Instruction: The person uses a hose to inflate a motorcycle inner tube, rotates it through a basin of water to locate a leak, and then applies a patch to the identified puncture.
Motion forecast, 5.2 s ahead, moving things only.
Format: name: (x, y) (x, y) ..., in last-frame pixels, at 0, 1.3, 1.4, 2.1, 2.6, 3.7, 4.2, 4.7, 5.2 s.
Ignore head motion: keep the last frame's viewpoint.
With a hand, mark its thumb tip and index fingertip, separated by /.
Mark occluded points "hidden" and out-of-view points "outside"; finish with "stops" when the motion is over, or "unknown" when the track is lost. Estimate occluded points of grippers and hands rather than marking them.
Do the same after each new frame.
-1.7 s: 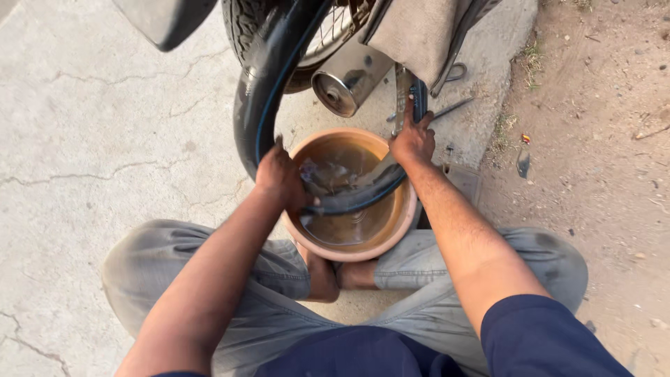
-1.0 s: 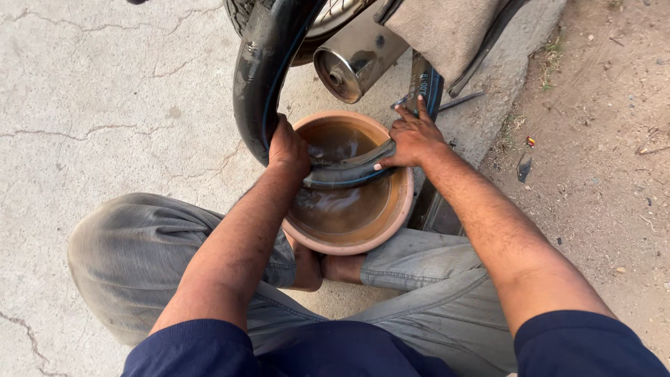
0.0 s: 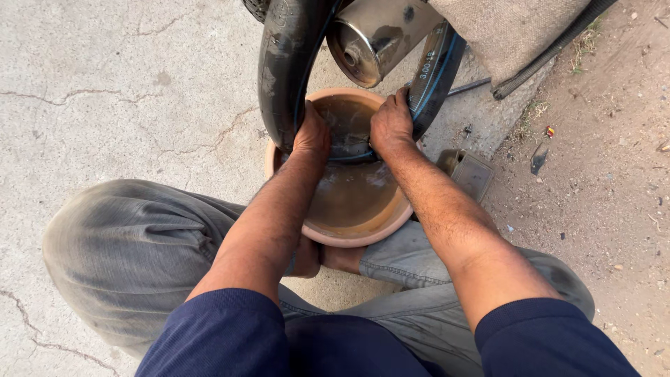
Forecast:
black inner tube with blue stripe: (283, 84) (283, 84) (282, 78) (256, 77) (332, 189) (314, 205) (326, 229) (256, 68) (248, 70)
left hand: (319, 140)/(310, 130) (318, 141)/(308, 131) (318, 137)/(308, 127) (318, 172)/(304, 130) (296, 124)/(248, 31) (296, 47)/(279, 2) outside (317, 189)/(297, 133) (300, 136)/(288, 122)
right hand: (379, 131)/(389, 118) (379, 129)/(391, 117) (379, 128)/(392, 115) (378, 143)/(403, 122) (419, 116)/(423, 122) (408, 88)/(404, 44) (409, 141)/(414, 92) (405, 131)/(422, 86) (386, 133)/(403, 119)

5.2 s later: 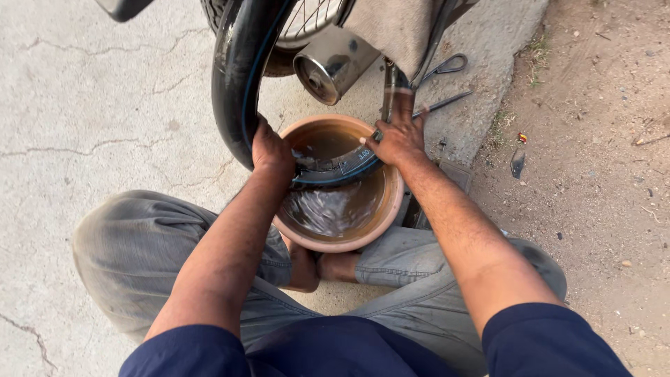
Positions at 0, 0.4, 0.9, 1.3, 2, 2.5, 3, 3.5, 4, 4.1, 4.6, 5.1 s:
black inner tube with blue stripe: (236, 99) (246, 100) (257, 96) (260, 99) (262, 101) (263, 98) (267, 99) (259, 107) (236, 91) (240, 72) (336, 204) (374, 196)
left hand: (286, 152)/(276, 141) (288, 154)/(280, 145) (300, 146)/(289, 140) (298, 149)/(288, 141) (301, 148)/(289, 138) (299, 151)/(291, 140) (304, 150)/(293, 142) (306, 173)/(299, 158) (283, 157)/(291, 118) (281, 132)/(267, 79) (269, 151)/(236, 64) (282, 143)/(256, 98)
right hand: (363, 142)/(378, 128) (357, 164)/(368, 132) (353, 151)/(361, 120) (354, 132)/(360, 121) (353, 131)/(359, 118) (354, 129)/(360, 117) (357, 131)/(362, 120) (356, 168)/(362, 139) (362, 151)/(385, 146) (370, 145)/(393, 141) (394, 42)/(411, 22) (378, 40)/(390, 7)

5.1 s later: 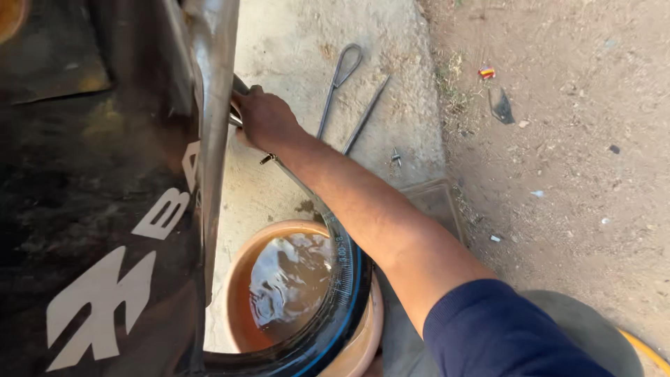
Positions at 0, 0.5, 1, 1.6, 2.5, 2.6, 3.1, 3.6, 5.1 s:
black inner tube with blue stripe: (343, 304) outside (267, 352) (160, 294) (183, 275) (184, 271) (182, 264) (185, 266) (170, 287)
left hand: (208, 329)/(163, 292) (127, 281)/(78, 245) (108, 274)/(45, 242) (238, 313)/(223, 296) (245, 291)/(236, 277) (246, 286)/(235, 271) (248, 280)/(236, 267) (246, 286)/(235, 275) (270, 309)/(270, 293)
right hand: (245, 133)/(232, 94) (296, 194)/(283, 147) (322, 193)/(330, 130) (304, 232)/(299, 178) (301, 272)/(294, 239) (301, 272)/(293, 240) (284, 240)/(284, 229) (288, 243)/(288, 231) (311, 202)/(310, 188)

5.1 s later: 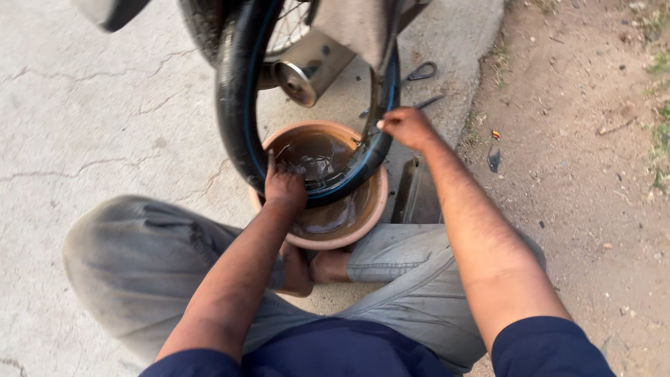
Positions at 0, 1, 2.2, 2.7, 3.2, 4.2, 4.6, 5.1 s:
black inner tube with blue stripe: (239, 115) (259, 171) (189, 115) (238, 111) (251, 107) (247, 106) stops
small metal valve key: hidden hidden hidden (323, 132) (307, 123) (297, 128) (294, 127) (300, 128)
left hand: (300, 181)/(298, 175) (324, 203)/(327, 167) (271, 202)/(258, 188) (295, 201)/(282, 186) (302, 200)/(291, 182) stops
right hand: (381, 126)/(383, 118) (427, 131)/(440, 135) (340, 212)/(339, 205) (336, 138)/(335, 134) (318, 120)/(319, 117) (306, 125)/(304, 121) (311, 128)/(300, 122) (303, 125)/(308, 122)

